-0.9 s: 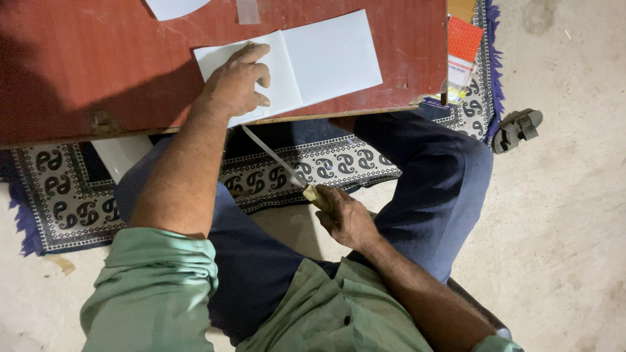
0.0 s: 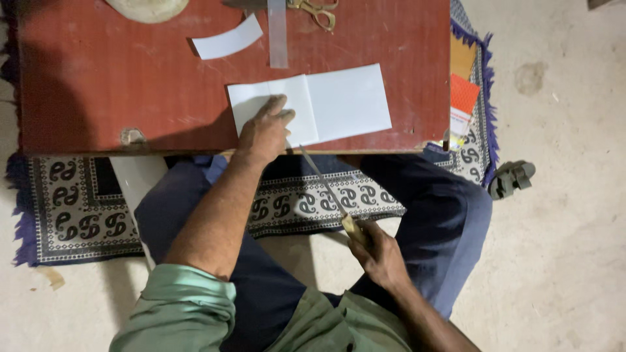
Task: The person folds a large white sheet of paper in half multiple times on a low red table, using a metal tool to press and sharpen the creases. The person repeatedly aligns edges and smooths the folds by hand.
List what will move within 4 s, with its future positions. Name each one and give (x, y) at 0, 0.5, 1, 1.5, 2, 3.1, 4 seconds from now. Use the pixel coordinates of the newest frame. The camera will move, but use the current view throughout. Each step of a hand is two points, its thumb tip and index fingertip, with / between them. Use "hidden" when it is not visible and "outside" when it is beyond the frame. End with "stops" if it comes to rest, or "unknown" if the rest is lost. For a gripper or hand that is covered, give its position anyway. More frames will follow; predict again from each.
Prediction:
long knife with yellowish handle: (337, 205) (311, 202) (313, 195) (312, 187) (337, 174) (361, 64) (366, 71)
left hand: (287, 131)/(293, 113) (286, 113)/(290, 108) (300, 120)/(300, 107) (305, 113)/(296, 104) (306, 119)/(302, 92) (329, 135)/(298, 86) (272, 157)/(250, 106)
right hand: (350, 242)/(358, 223) (326, 240)/(334, 225) (333, 215)/(329, 200) (322, 215)/(324, 194) (345, 206)/(349, 183) (368, 103)/(381, 67) (341, 104)/(348, 96)

